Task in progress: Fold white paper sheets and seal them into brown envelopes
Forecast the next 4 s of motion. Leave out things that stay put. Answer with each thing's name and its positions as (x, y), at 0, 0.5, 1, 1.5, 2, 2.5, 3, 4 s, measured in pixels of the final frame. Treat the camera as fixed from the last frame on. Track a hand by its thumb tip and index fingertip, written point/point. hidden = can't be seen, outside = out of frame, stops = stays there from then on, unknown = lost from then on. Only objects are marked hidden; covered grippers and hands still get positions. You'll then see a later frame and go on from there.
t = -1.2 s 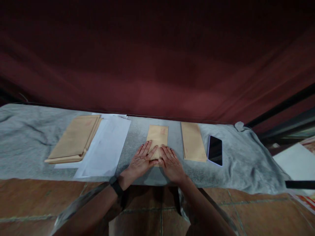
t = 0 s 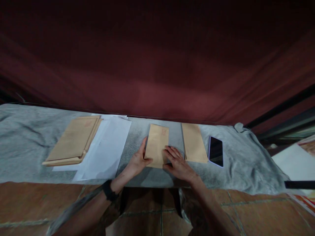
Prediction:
brown envelope: (157, 146) (166, 134) (175, 136) (194, 139) (195, 140) stops
left hand: (153, 159)/(145, 139) (157, 145)/(158, 141) (168, 151)/(164, 140) (165, 152)/(165, 148) (163, 153)/(163, 150) (159, 155)/(161, 152) (156, 155)/(159, 153) (123, 152)/(120, 146)
right hand: (165, 166)/(162, 151) (168, 153)/(168, 142) (171, 150)/(169, 158) (193, 149)/(194, 155) (197, 150)/(196, 157) (194, 154)/(192, 159) (196, 156)/(193, 161) (165, 153)/(165, 157)

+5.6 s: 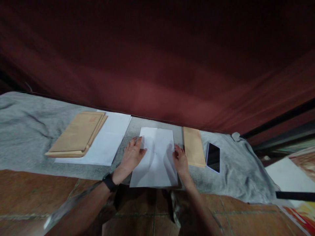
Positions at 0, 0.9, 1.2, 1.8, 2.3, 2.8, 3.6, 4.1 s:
left hand: (143, 149)/(142, 138) (139, 145)/(144, 134) (141, 147)/(146, 138) (156, 150)/(159, 140) (148, 147)/(147, 138) (154, 164)/(159, 151) (147, 154)/(145, 143) (157, 141)/(160, 133)
right hand: (174, 153)/(173, 146) (171, 156)/(168, 151) (172, 153)/(170, 147) (157, 148)/(158, 140) (162, 151)/(168, 142) (156, 163)/(159, 150) (167, 162)/(172, 150) (158, 136)/(159, 132)

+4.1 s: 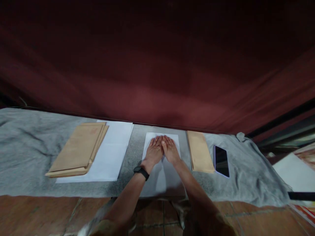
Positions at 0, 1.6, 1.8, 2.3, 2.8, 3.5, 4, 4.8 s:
white paper sheet: (162, 161) (162, 160) (163, 154) (163, 148) (163, 155) stops
right hand: (163, 143)/(162, 138) (188, 171)/(177, 161) (182, 164)/(177, 163) (181, 158)/(179, 161) (181, 162)/(181, 163) (166, 152)/(164, 146) (161, 152)/(162, 144) (170, 154)/(177, 145)

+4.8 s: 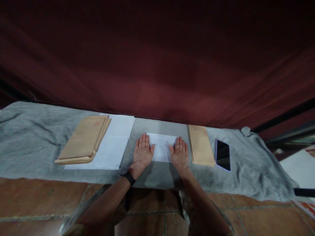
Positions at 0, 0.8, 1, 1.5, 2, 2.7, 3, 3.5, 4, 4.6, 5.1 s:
white paper sheet: (162, 148) (162, 148) (162, 148) (162, 148) (162, 148) (162, 148) (162, 148) (162, 148) (163, 148) (170, 139) (160, 148)
left hand: (153, 145)/(148, 136) (161, 157)/(164, 145) (157, 155)/(159, 143) (155, 152)/(151, 141) (160, 146)/(159, 137) (159, 144)/(156, 135) (155, 144)/(151, 134) (148, 143)/(145, 135) (149, 145)/(149, 139) (160, 142)/(160, 138) (147, 144)/(144, 129)
right hand: (171, 147)/(178, 139) (158, 153)/(160, 143) (160, 154)/(164, 144) (167, 153)/(175, 143) (167, 146)/(169, 138) (167, 145)/(173, 137) (171, 145)/(178, 138) (173, 146)/(180, 139) (150, 163)/(156, 148) (186, 140)/(175, 133) (177, 152)/(178, 145)

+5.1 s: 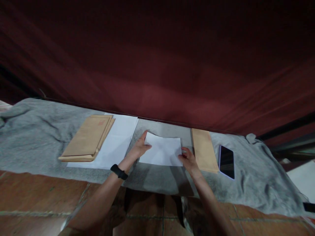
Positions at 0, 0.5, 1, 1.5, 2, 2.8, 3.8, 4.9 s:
left hand: (150, 146)/(147, 131) (150, 147)/(151, 135) (163, 157)/(166, 146) (157, 150)/(154, 140) (155, 148)/(151, 138) (165, 150)/(169, 141) (160, 148)/(158, 139) (161, 161)/(165, 149)
right hand: (180, 156)/(180, 149) (183, 159)/(183, 151) (163, 154)/(163, 144) (168, 151)/(173, 142) (172, 151)/(181, 144) (167, 149)/(168, 142) (170, 150)/(174, 141) (164, 160)/(166, 149)

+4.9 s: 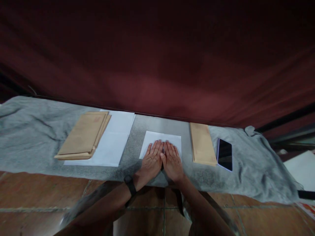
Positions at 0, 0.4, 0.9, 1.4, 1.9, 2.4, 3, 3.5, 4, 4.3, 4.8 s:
white paper sheet: (161, 146) (161, 146) (161, 146) (161, 146) (161, 146) (161, 146) (161, 146) (161, 146) (161, 146) (162, 147) (180, 127)
left hand: (159, 156)/(163, 144) (159, 154)/(156, 141) (153, 149)/(148, 137) (162, 148)/(166, 138) (161, 143)/(160, 134) (157, 143)/(153, 133) (159, 151)/(160, 139) (160, 154)/(159, 143) (159, 153)/(157, 141) (159, 153)/(156, 141) (153, 139)/(149, 127)
right hand: (163, 155)/(164, 144) (168, 153)/(172, 143) (172, 152)/(179, 141) (164, 145)/(165, 137) (167, 145)/(170, 136) (171, 146)/(177, 137) (166, 151)/(169, 141) (166, 153)/(169, 143) (180, 148)/(183, 142) (179, 149)/(181, 147) (198, 137)/(196, 136)

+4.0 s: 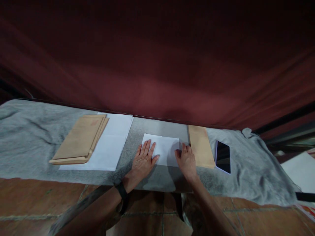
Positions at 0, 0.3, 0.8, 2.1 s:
white paper sheet: (160, 149) (160, 150) (178, 130) (160, 152)
left hand: (157, 156)/(155, 144) (157, 156)/(155, 144) (151, 142)/(147, 130) (143, 173)/(154, 153)
right hand: (178, 151)/(182, 144) (177, 152)/(180, 150) (196, 139)/(194, 138) (174, 162)/(165, 158)

